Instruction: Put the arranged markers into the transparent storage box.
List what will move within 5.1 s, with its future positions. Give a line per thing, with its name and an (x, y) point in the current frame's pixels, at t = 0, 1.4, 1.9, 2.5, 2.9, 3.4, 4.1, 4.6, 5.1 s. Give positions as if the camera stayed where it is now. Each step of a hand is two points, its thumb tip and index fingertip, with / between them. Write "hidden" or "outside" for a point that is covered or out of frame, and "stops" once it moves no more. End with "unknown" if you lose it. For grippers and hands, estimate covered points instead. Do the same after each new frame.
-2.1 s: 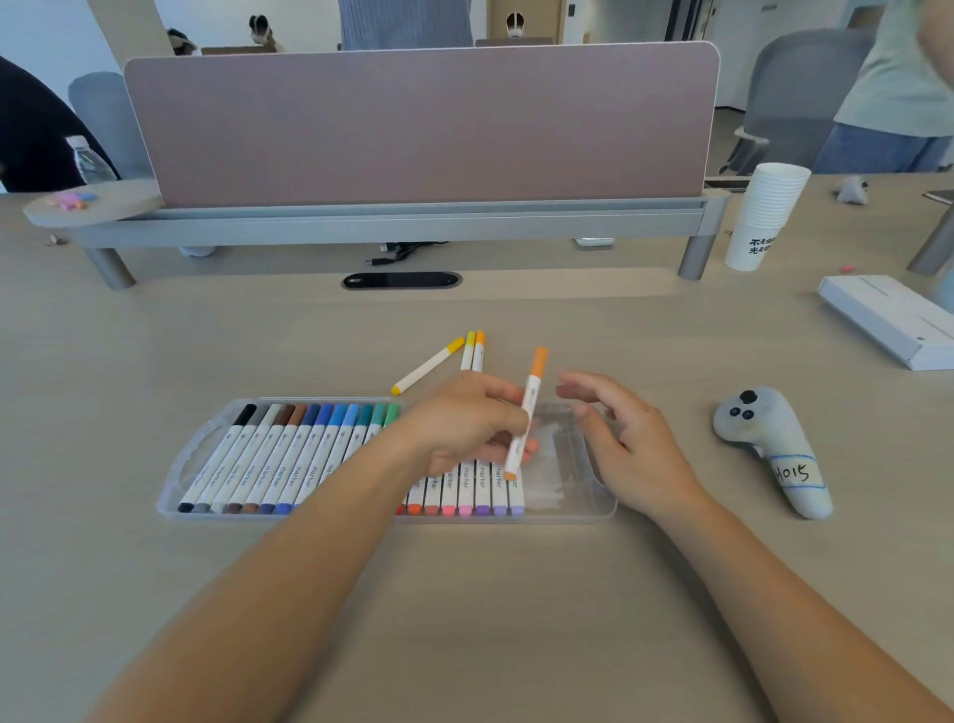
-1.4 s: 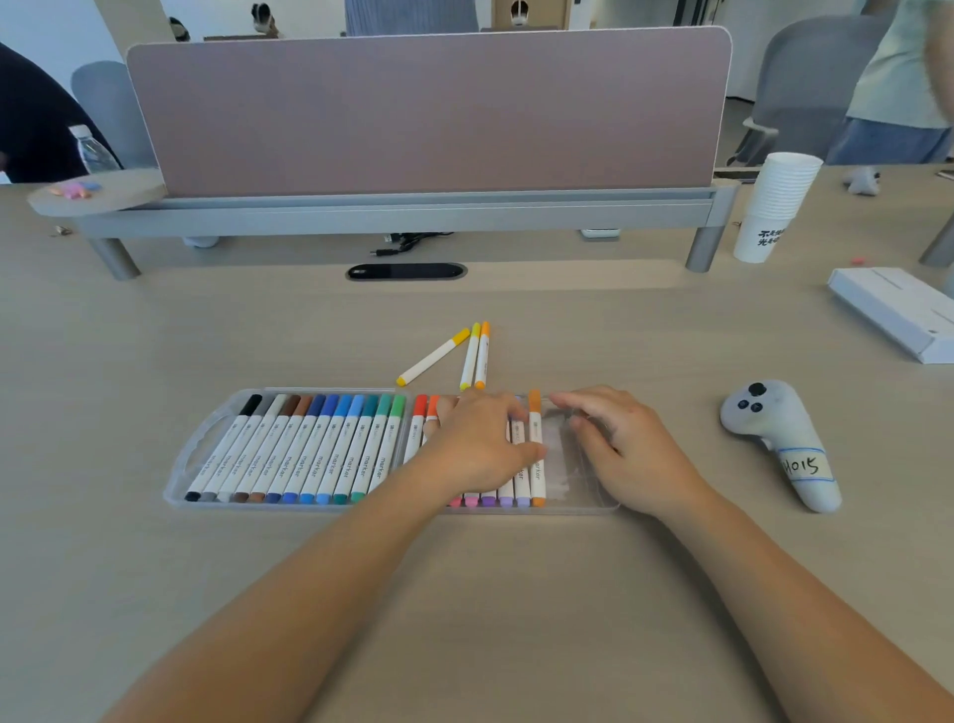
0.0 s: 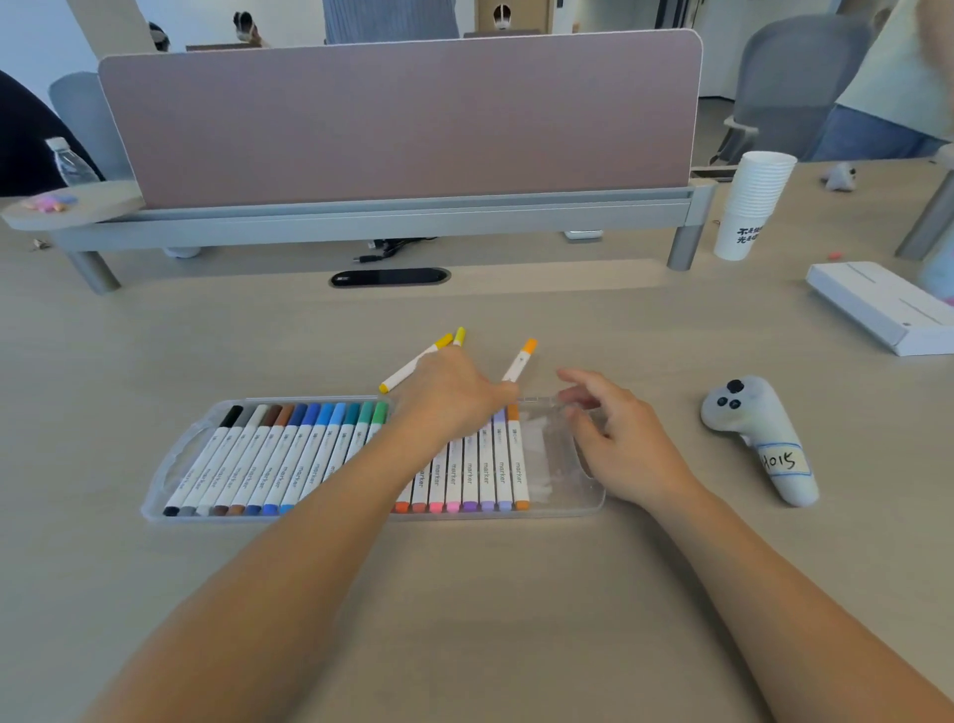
amber-capped marker: (516, 368) (517, 455) (514, 459) (520, 487) stops
yellow-capped marker: (414, 364) (414, 364) (414, 364) (432, 349) (421, 342) (555, 403) (556, 436) (547, 445) (540, 467)
left hand: (511, 384)/(481, 407) (554, 478)/(545, 404) (551, 480)/(538, 429) (424, 355)/(414, 346) (403, 360)/(405, 351) (539, 437)/(555, 428) (558, 448)/(561, 459) (573, 463)/(556, 440) (563, 467)/(549, 423)
right hand: (568, 408)/(554, 372) (566, 425)/(531, 410) (575, 420)/(543, 403) (569, 418)/(545, 400) (565, 418)/(545, 400) (578, 378)/(569, 361) (562, 394)/(554, 352) (556, 399)/(548, 365) (568, 405)/(558, 391)

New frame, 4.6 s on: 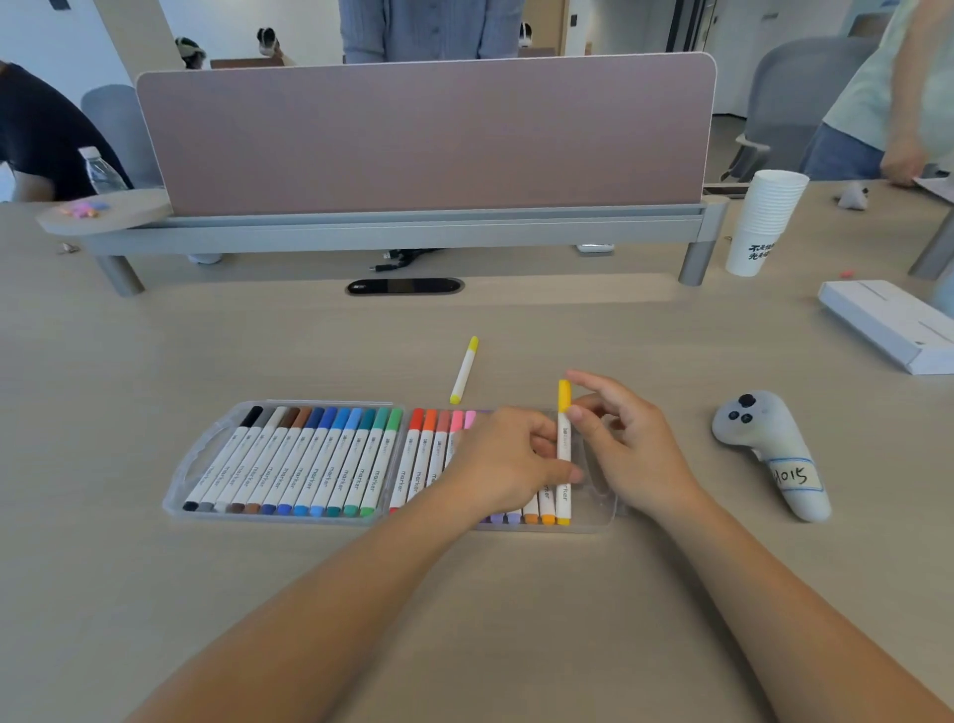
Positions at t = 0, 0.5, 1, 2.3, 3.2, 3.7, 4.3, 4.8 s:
yellow-capped marker: (563, 452) (556, 474) (544, 483) stops
lemon-yellow-capped marker: (465, 370) (465, 370) (472, 349) (587, 424) (572, 478) (528, 483) stops
left hand: (586, 472)/(569, 449) (576, 476)/(562, 432) (481, 375)/(472, 363) (590, 442)/(577, 458) (592, 481)/(572, 427) (565, 468)/(558, 426) (376, 440)/(376, 403) (355, 430)/(311, 393)
right hand: (569, 409)/(562, 375) (581, 415)/(571, 401) (581, 416)/(569, 412) (598, 383)/(599, 351) (573, 422)/(563, 402) (581, 418)/(568, 400) (408, 450)/(418, 405) (452, 448)/(505, 393)

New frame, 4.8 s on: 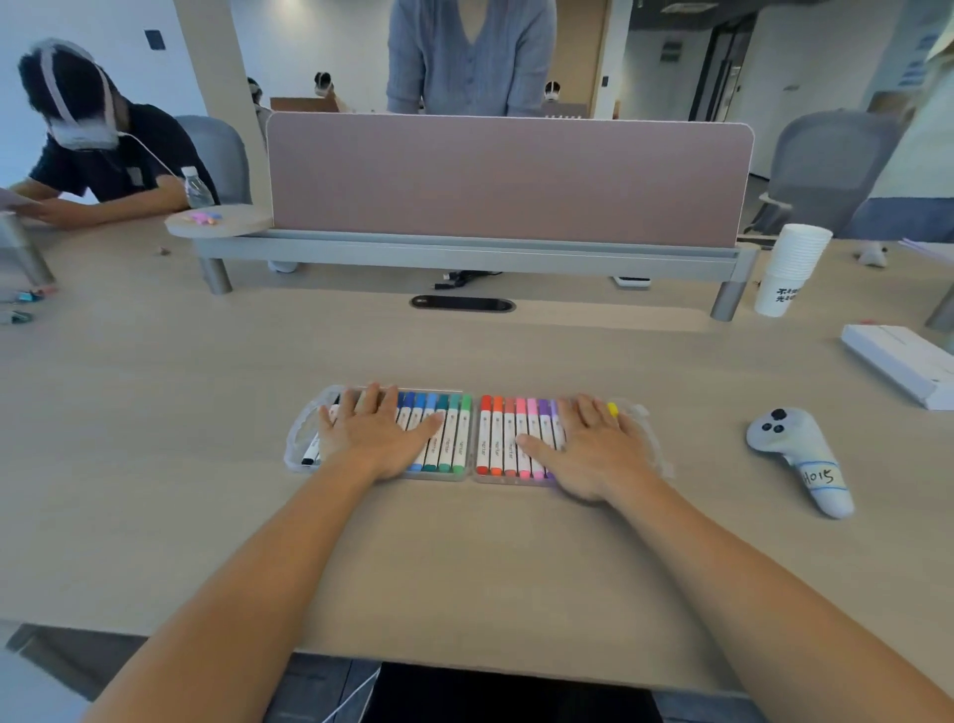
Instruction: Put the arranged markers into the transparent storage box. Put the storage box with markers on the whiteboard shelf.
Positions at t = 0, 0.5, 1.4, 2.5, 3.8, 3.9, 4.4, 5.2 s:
transparent marker storage box: (473, 437) (473, 437) (471, 331) (471, 320) (473, 317) (481, 319) (526, 364) outside
left hand: (436, 414)/(393, 383) (378, 412)/(303, 412) (502, 377)/(475, 292) (454, 320)/(438, 255) (425, 315)/(393, 277) (432, 326)/(400, 298) (474, 321)/(454, 299) outside
right hand: (522, 433)/(562, 395) (573, 424)/(624, 410) (539, 254)/(530, 261) (510, 293)/(519, 250) (534, 398)/(536, 386) (549, 373)/(541, 372) (612, 325)/(600, 339) outside

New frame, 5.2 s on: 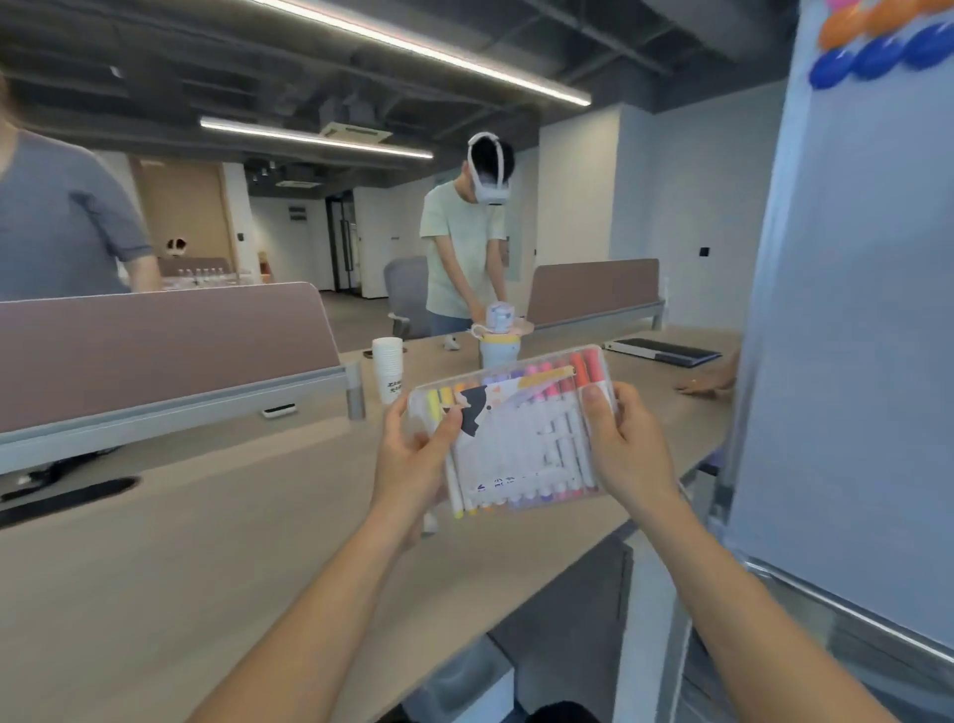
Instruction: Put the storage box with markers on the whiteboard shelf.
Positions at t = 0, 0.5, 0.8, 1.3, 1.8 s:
transparent marker storage box: (514, 432) (829, 472) outside outside outside
left hand: (456, 410)/(430, 391) (750, 441)/(708, 390) outside/(943, 422) outside outside
right hand: (589, 383)/(582, 395) outside outside unknown

